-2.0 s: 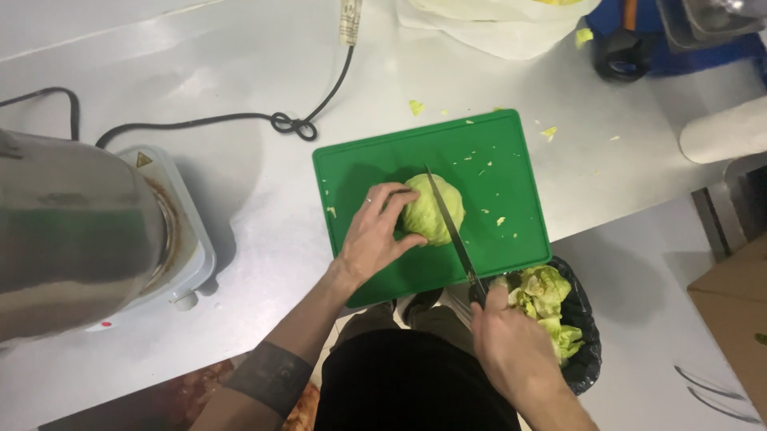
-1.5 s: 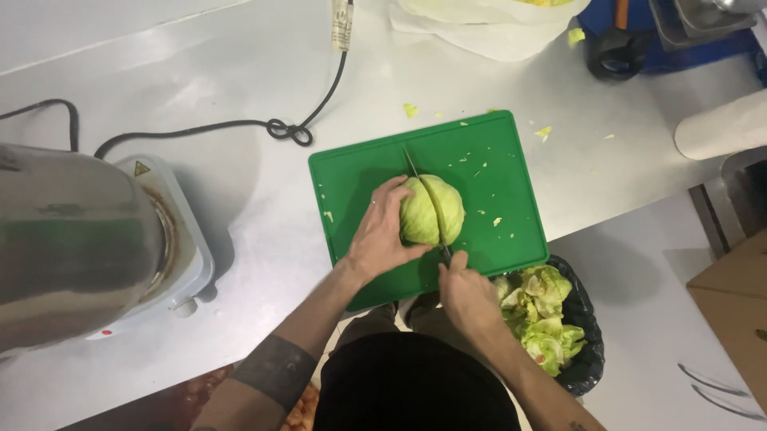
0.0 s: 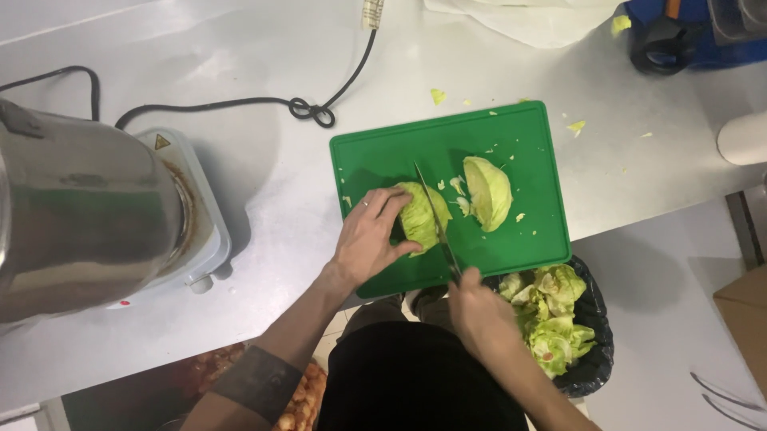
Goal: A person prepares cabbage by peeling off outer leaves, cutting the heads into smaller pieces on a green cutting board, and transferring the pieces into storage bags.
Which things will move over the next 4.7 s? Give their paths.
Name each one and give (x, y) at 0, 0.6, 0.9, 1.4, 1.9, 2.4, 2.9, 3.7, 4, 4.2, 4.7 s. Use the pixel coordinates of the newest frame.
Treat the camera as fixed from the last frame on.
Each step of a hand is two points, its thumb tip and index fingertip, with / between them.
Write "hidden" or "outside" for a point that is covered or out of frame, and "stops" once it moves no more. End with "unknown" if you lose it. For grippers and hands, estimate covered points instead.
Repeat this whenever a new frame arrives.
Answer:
black-handled chef's knife: (441, 233) (434, 226) (445, 251) (454, 222) (481, 242) (457, 241) (445, 199) (436, 233) (439, 211) (431, 222) (432, 245)
left hand: (423, 252)/(408, 197) (415, 250)/(404, 208) (416, 249)/(405, 208) (419, 257)/(414, 183) (426, 254)/(435, 195) (449, 244)/(417, 192) (444, 240)/(419, 195) (427, 228)/(408, 209) (420, 239)/(406, 207) (409, 244)/(396, 206) (411, 243)/(403, 223)
right hand: (457, 283)/(464, 298) (439, 285)/(456, 285) (448, 314)/(472, 311) (466, 281)/(474, 286) (482, 298)/(486, 303) (463, 297)/(476, 307) (443, 246)/(460, 247) (445, 292)/(468, 290) (449, 263)/(458, 264) (447, 283)/(455, 287) (451, 297)/(466, 307)

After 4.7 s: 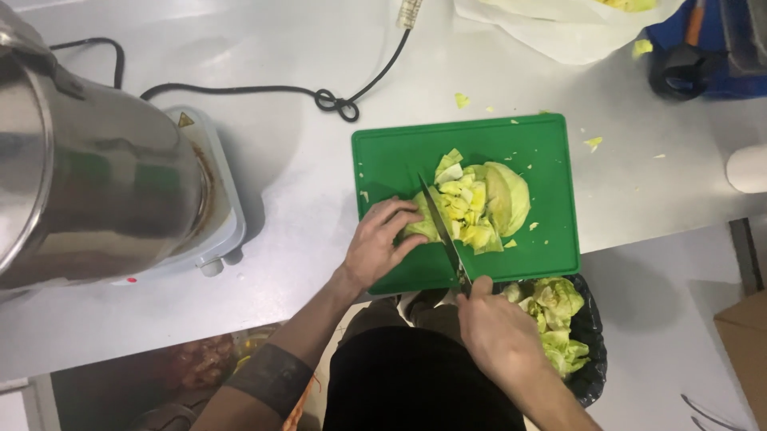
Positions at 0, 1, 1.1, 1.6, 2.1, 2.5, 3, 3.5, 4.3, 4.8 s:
black-handled chef's knife: (448, 244) (431, 237) (433, 240) (422, 226) (548, 204) (627, 219) (553, 199) (548, 213) (538, 198) (513, 205)
peeled pale green cabbage: (446, 212) (443, 212) (443, 213) (442, 212) (469, 205) stops
pale green cabbage half: (506, 199) (506, 199) (506, 199) (506, 199) (506, 199) (538, 199) (522, 197) stops
left hand: (428, 240)/(422, 220) (418, 243)/(411, 229) (418, 242)/(410, 230) (418, 236)/(412, 226) (467, 219)/(498, 190) (517, 196)/(549, 185) (500, 222)/(527, 177) (514, 217)/(522, 179) (507, 218)/(508, 188) (509, 218)/(508, 191)
right hand: (464, 297)/(478, 308) (447, 285)/(457, 293) (450, 290)/(459, 297) (428, 279)/(446, 275) (540, 264)/(542, 269) (602, 270)/(602, 282) (566, 258)/(561, 266) (567, 268)/(572, 283) (557, 256)/(557, 267) (512, 256)/(528, 254)

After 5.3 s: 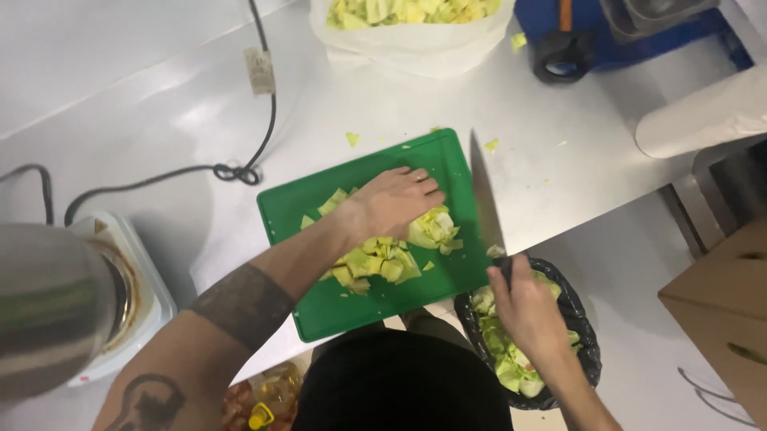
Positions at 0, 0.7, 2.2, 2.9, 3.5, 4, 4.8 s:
black-handled chef's knife: (489, 215) (430, 219) (409, 228) (466, 221) (508, 182) stops
green cutting board: (378, 235) (378, 235) (378, 235) (378, 235) (381, 234) (390, 239) (607, 141)
peeled pale green cabbage: (369, 257) (369, 257) (369, 257) (369, 257) (369, 257) (362, 256) (530, 92)
pale green cabbage half: (431, 224) (427, 217) (413, 216) (415, 217) (415, 217) (423, 215) (683, 158)
white plastic bag of chopped cabbage: (411, 30) (411, 30) (411, 30) (411, 30) (411, 30) (411, 30) outside
left hand: (404, 231)/(436, 202) (416, 250)/(399, 203) (390, 233)/(384, 209) (338, 234)/(322, 205) (309, 292)/(286, 292) (287, 275)/(309, 304) outside
right hand: (494, 273)/(499, 283) (429, 273)/(446, 278) (418, 285)/(435, 296) (456, 251)/(476, 255) (460, 241)/(483, 218) (492, 195)/(491, 200) (709, 223)/(711, 202)

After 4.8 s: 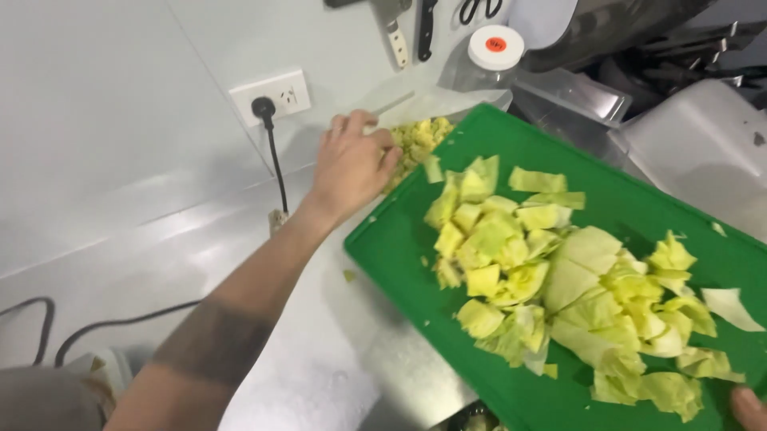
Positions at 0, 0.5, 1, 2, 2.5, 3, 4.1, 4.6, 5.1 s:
green cutting board: (563, 287) (546, 251) (468, 173) (557, 269) (403, 360) (360, 359) (366, 309) stops
peeled pale green cabbage: (497, 251) (483, 202) (384, 117) hidden hidden hidden hidden hidden hidden
pale green cabbage half: (623, 305) (577, 248) hidden hidden hidden hidden hidden hidden hidden
white plastic bag of chopped cabbage: (425, 134) (398, 134) (391, 128) (400, 142) (400, 142) (400, 142) (432, 85) (430, 156) (421, 137)
left hand: (399, 153)/(389, 150) (340, 132)/(355, 90) (343, 135)/(353, 86) (327, 170)/(310, 141) (269, 373)/(279, 366) (279, 400)/(272, 412) (326, 70)/(289, 49) (412, 157)/(394, 154) (369, 190)/(374, 124)
right hand: (655, 365)/(654, 345) (657, 309)/(660, 300) (540, 158)/(535, 148) (697, 329)/(683, 318) (517, 352)/(528, 343) (429, 300)/(465, 326) (553, 31)/(578, 10) (471, 215)/(466, 217) (451, 107)/(471, 119)

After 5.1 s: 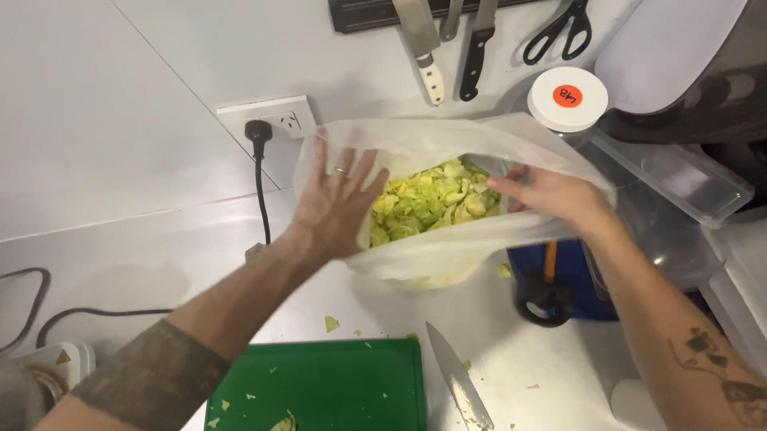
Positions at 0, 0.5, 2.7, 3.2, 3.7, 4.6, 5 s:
white plastic bag of chopped cabbage: (437, 201) (424, 193) outside stops
left hand: (361, 252)/(383, 176) (349, 209)/(356, 158) unknown
right hand: (481, 178)/(510, 187) (471, 216)/(453, 140) outside outside unknown

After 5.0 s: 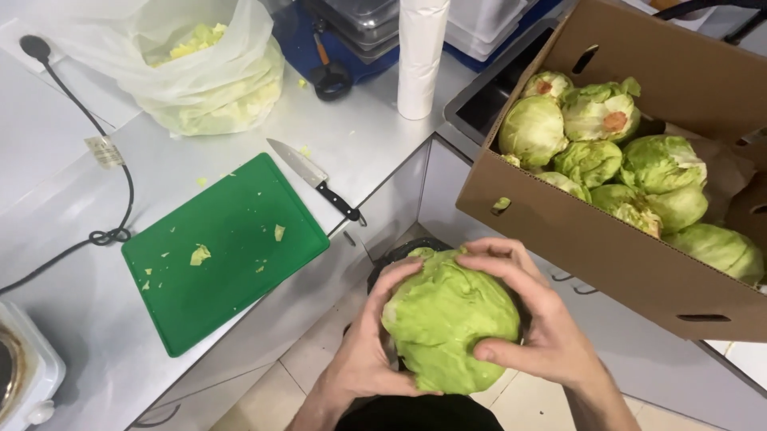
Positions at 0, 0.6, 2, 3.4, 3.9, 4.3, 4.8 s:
leafy green cabbage head: (451, 321) (459, 347) (433, 305) (411, 256) (402, 258) (401, 263) (388, 247)
left hand: (439, 391)/(420, 266) (442, 406)/(429, 276) (392, 330)/(419, 260) (358, 262)/(416, 243) (347, 269)/(392, 254) (357, 272)/(411, 253) (335, 275)/(410, 252)
right hand: (472, 349)/(457, 265) (474, 310)/(474, 301) (553, 261)/(537, 261) (438, 367)/(488, 286) (436, 360)/(451, 277) (437, 362)/(460, 257) (428, 366)/(452, 334)

